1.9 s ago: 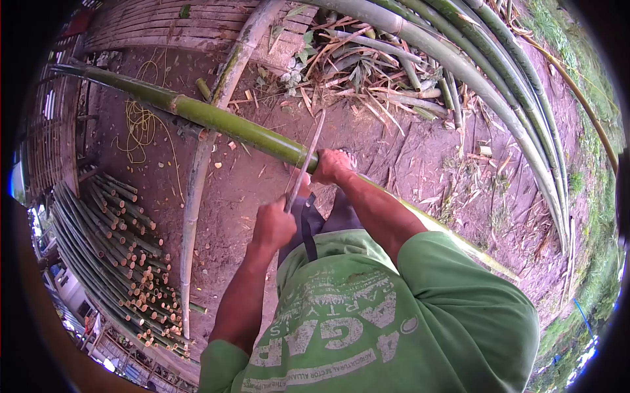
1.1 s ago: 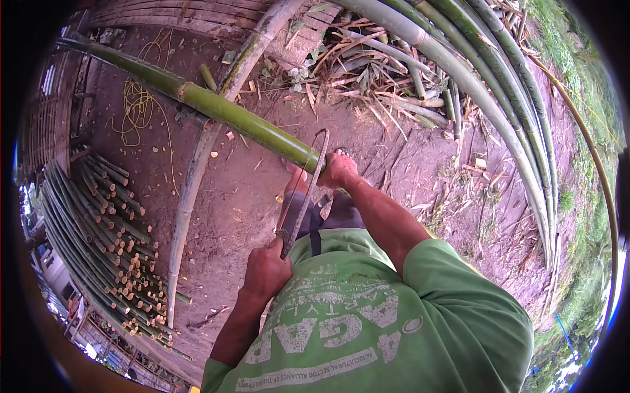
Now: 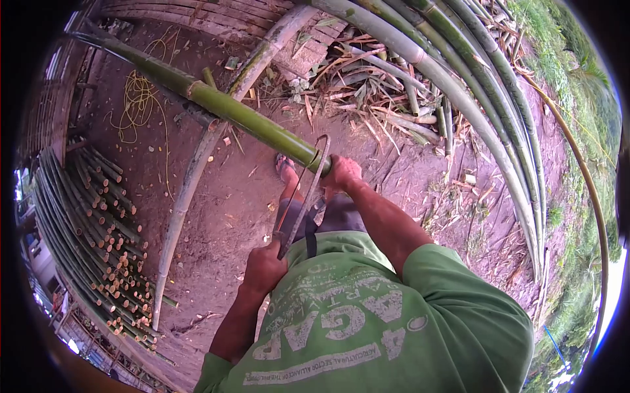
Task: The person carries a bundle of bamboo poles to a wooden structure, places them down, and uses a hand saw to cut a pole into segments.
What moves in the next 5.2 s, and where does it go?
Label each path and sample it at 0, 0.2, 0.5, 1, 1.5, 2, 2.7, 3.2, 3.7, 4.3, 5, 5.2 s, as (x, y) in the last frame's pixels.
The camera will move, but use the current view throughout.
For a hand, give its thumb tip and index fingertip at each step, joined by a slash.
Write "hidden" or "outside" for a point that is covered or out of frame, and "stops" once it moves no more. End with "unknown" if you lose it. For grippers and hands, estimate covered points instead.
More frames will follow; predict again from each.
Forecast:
bow saw: (305, 196) (314, 166) (301, 205) (316, 171) (313, 166) (263, 255) (181, 230) (165, 223) (175, 233) (133, 230) (180, 159) hidden
thick green bamboo section: (205, 95) (203, 94) (206, 92) (203, 89) (210, 87) (190, 64) (152, 78) (146, 104) (130, 127) (116, 191) (104, 197) (104, 197)
long tapering green bamboo pole: hidden hidden hidden hidden hidden (314, 230) (92, 242) stops
left hand: (283, 255)/(280, 245) (290, 220)/(289, 213) (280, 250)/(279, 239) (288, 228)/(287, 221) (296, 202)/(293, 195) (247, 303)/(241, 307) (194, 284)/(192, 290) (190, 276)/(188, 284) (210, 291)/(209, 300) (178, 291)/(176, 303) (186, 204)/(170, 200) (198, 186)/(178, 171)
right hand: (325, 182)/(331, 165) (326, 183)/(330, 167) (323, 183)/(331, 165) (330, 176)/(337, 161) (328, 183)/(335, 165) (361, 130)/(371, 109) (263, 175)/(283, 153) (241, 206)/(251, 183) (251, 186)/(252, 156) (170, 239)/(167, 224) (360, 168)/(365, 162) (351, 164)/(357, 157)

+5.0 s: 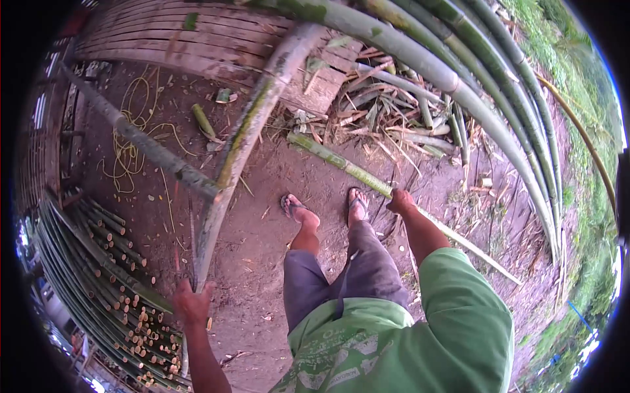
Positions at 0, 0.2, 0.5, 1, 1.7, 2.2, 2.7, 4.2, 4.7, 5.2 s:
bow saw: (187, 236) hidden hidden hidden (156, 237) (169, 287) (158, 271) (166, 265) (148, 283) (149, 274)
long tapering green bamboo pole: (404, 203) (404, 203) (377, 176) (369, 189) (134, 134) (102, 104) (102, 104) (157, 114) (144, 110) (120, 119)
thin gray-green bamboo pole: (138, 138) (138, 138) (138, 138) (138, 138) (138, 138) (90, 155) (89, 166) (60, 176) stops
left hand: (208, 287)/(188, 285) (215, 262)/(188, 249) (216, 242)/(191, 226) (222, 238)/(196, 223) (184, 268)/(176, 269) (197, 318)/(196, 318) (193, 315)/(192, 314) (188, 309)/(192, 311) (180, 324)/(184, 326) (181, 319)/(185, 319)
right hand: (389, 205)/(393, 197) (374, 195)/(379, 187) (363, 183)/(367, 169) (374, 201)/(376, 191) (161, 169)/(147, 128) (197, 240)/(192, 209) (236, 241)/(232, 214) (297, 180)/(305, 147) (352, 200)/(352, 177) (282, 180)/(293, 154)

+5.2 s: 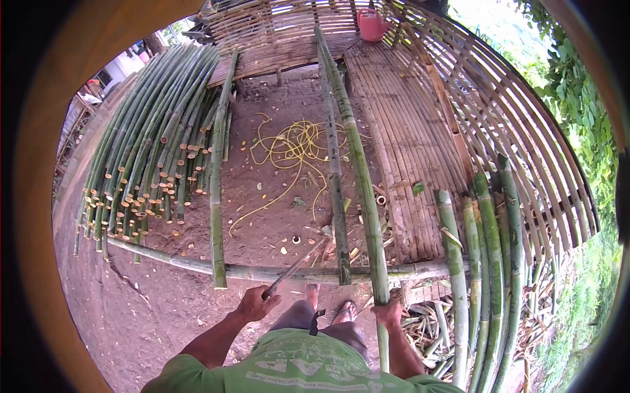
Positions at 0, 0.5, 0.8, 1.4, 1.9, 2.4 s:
bow saw: (295, 266) (268, 257) (258, 241) (257, 221) (303, 217) (344, 281)
long tapering green bamboo pole: (370, 206) (357, 174) (346, 165) (335, 143) (346, 192) (360, 241)
left hand: (280, 299)/(270, 298) (256, 293)/(251, 290) (243, 271)/(240, 274) (239, 248)/(236, 251) (262, 242)/(251, 239) (297, 288)/(289, 283)
right hand: (372, 309)/(384, 306) (358, 217)/(372, 217) (350, 208)/(364, 208) (340, 170)/(355, 166) (377, 274)/(384, 281) (365, 285)/(366, 299)

